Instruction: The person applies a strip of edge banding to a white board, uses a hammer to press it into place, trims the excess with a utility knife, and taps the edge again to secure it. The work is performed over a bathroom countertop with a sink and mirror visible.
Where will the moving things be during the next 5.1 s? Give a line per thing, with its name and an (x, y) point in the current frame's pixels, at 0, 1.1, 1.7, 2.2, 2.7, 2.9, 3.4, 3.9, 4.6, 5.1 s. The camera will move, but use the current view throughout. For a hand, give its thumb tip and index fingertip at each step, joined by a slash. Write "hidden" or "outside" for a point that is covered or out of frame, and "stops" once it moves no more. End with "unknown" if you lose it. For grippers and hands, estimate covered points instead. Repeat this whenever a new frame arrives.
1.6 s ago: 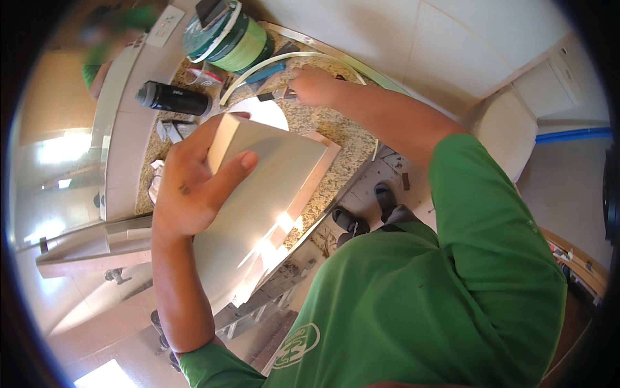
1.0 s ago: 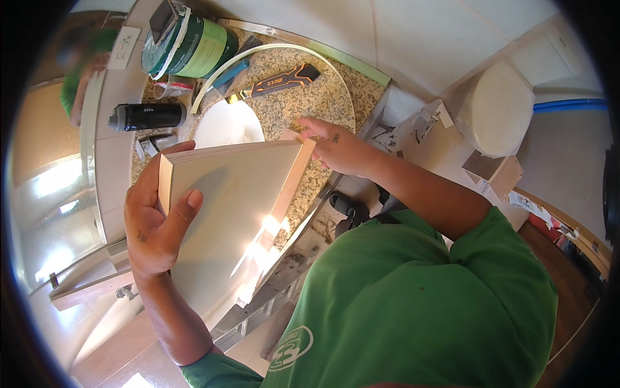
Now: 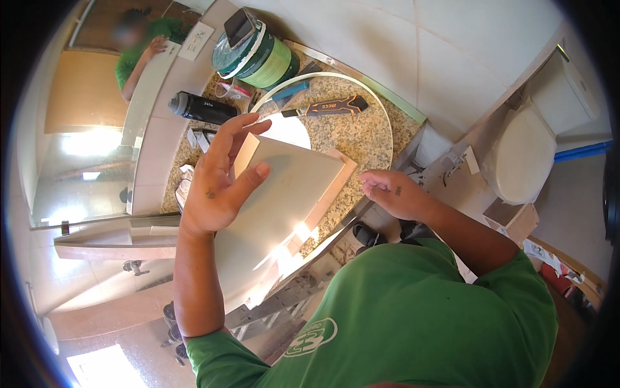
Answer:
white board: (271, 202) (265, 213) (239, 267) (249, 293) (256, 253) (252, 241) (246, 242) (250, 241) (259, 236) (257, 224)
left hand: (263, 166)/(257, 122) (267, 168)/(245, 134) (269, 239)/(240, 253) (292, 266)/(270, 271) (266, 236)/(236, 247) (258, 232)/(230, 248) (255, 230)/(227, 248) (264, 239)/(236, 252) stops
right hand: (367, 191)/(360, 180) (378, 193)/(373, 182) (405, 168)/(400, 151) (396, 161)/(391, 155) (394, 169)/(390, 157) (368, 160)/(356, 141) (298, 176)/(277, 134) (313, 195)/(294, 144) (384, 154)/(378, 142) (365, 139)/(365, 133)

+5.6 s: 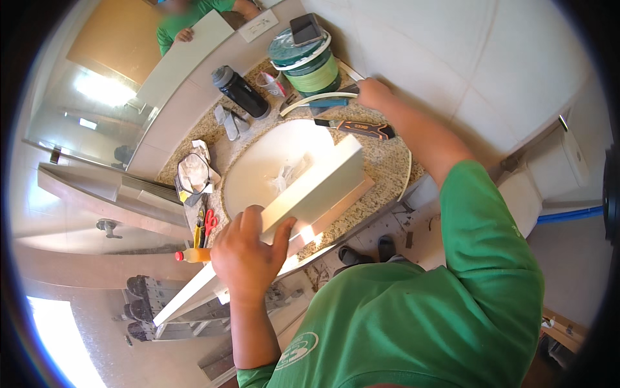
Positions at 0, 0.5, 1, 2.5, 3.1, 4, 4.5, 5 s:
white board: (276, 218) (261, 241) (243, 255) (260, 238) (264, 238) (274, 238) (288, 233) (289, 235)
cream edge banding strip: (366, 98) (370, 86) outside (241, 124) (298, 163) (312, 190) (301, 168) (301, 168)
left hand: (290, 221)/(261, 223) (302, 230)/(270, 210) (309, 234)/(269, 192) (199, 239)/(193, 241) (202, 246)/(192, 248) (199, 249)/(194, 255) (194, 251)/(193, 255) (190, 246)/(189, 249)
right hand: (361, 94)/(360, 89) (364, 85)/(363, 82) outside (226, 76)/(225, 75) (297, 153)/(294, 149) (307, 182)/(312, 181) (304, 124)/(305, 124) (356, 105)/(342, 93)

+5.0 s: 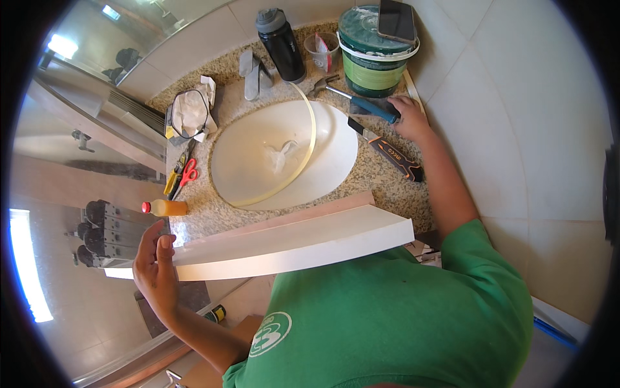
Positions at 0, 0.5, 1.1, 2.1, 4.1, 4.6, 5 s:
white board: (276, 248) (273, 244) (290, 229) (328, 233) (290, 251) (295, 246) (329, 253)
wooden sanding block: (389, 107) (390, 127) (418, 137) (445, 165) (439, 190) (419, 180) (457, 171)
left hand: (163, 233)/(160, 224) (162, 226)/(161, 219) (229, 230)/(224, 203) (358, 233)/(365, 190) (365, 234)/(366, 211) (367, 229)/(365, 207) (375, 212)/(397, 180)
right hand: (396, 120)/(389, 99) (404, 137)/(408, 126) (423, 160)/(409, 141) (466, 157)/(428, 158) (456, 219)/(417, 155) (418, 221)/(401, 163) (476, 165)/(444, 150)

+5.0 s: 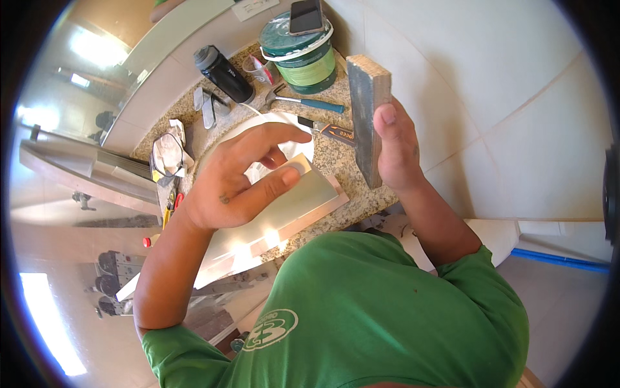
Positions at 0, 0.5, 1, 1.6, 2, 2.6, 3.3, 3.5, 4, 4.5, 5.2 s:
white board: (257, 221) (271, 205) (272, 207) (248, 222) (215, 243) (202, 228) (200, 249) (193, 250) (198, 250) (193, 260) (189, 268)
wooden sanding block: (368, 116) (357, 137) (363, 131) (341, 94) hidden hidden hidden hidden hidden hidden hidden
left hand: (289, 176)/(301, 143) (297, 169)/(311, 156) (292, 179)/(306, 165) (295, 195)/(309, 165) (317, 187)/(322, 154) (326, 137)/(307, 129) (189, 228)/(178, 239) (158, 231)/(162, 245) (151, 226)/(161, 237) (150, 234)/(159, 248) (152, 243)/(157, 249)
right hand: (379, 101)/(355, 104) (359, 117)/(348, 127) (363, 111)/(353, 122) (325, 97)/(346, 90) (335, 103)/(351, 99) (351, 54)/(335, 63) (318, 134)/(316, 118) (305, 133)/(282, 119) (300, 131)/(281, 121) (306, 159)/(310, 124) (253, 207)/(228, 156)

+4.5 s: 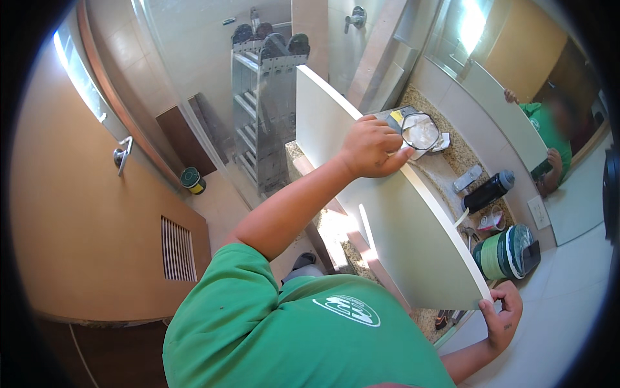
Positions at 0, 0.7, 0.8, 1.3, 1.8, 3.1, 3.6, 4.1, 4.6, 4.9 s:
white board: (386, 199) (385, 199) (385, 200) (383, 205) (379, 207) (387, 211) (388, 214) (388, 217) (355, 219) (353, 214)
left hand: (409, 152)/(388, 155) (398, 150)/(388, 152) (396, 150)/(386, 152) (325, 92)/(334, 91) (321, 71)/(314, 72) (317, 74)/(316, 74) (316, 71)/(311, 74) (313, 71)/(309, 75) (303, 67)/(302, 70) (303, 61)/(300, 66)
right hand: (481, 304)/(492, 298) (467, 282)/(488, 255) (455, 277)/(480, 248) (442, 289)/(475, 252) (442, 293)/(476, 251) (445, 291)/(474, 254) (444, 290)/(475, 254) (442, 290)/(472, 253) (480, 286)/(497, 263) (489, 312)/(490, 308)

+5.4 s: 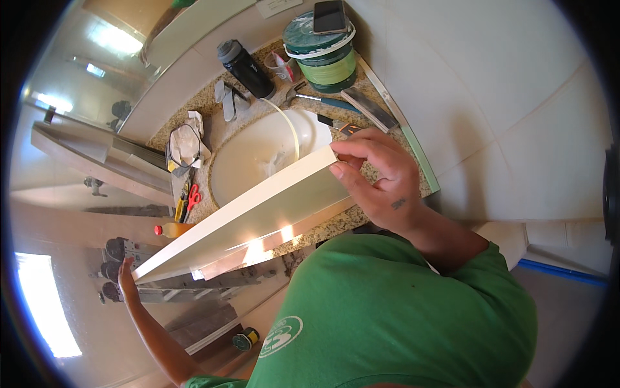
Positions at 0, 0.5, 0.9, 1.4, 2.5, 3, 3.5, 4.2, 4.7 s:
white board: (254, 213) (244, 213) (249, 211) (247, 212) (251, 218) (249, 217) (246, 221) stops
right hand: (335, 167)/(336, 150) (338, 173)/(334, 142) (326, 151)/(301, 157) (329, 132)/(331, 142) (347, 185)/(338, 150) (344, 170)/(332, 128) (354, 142)/(312, 145) (348, 128)/(322, 154) (348, 151)/(333, 147)

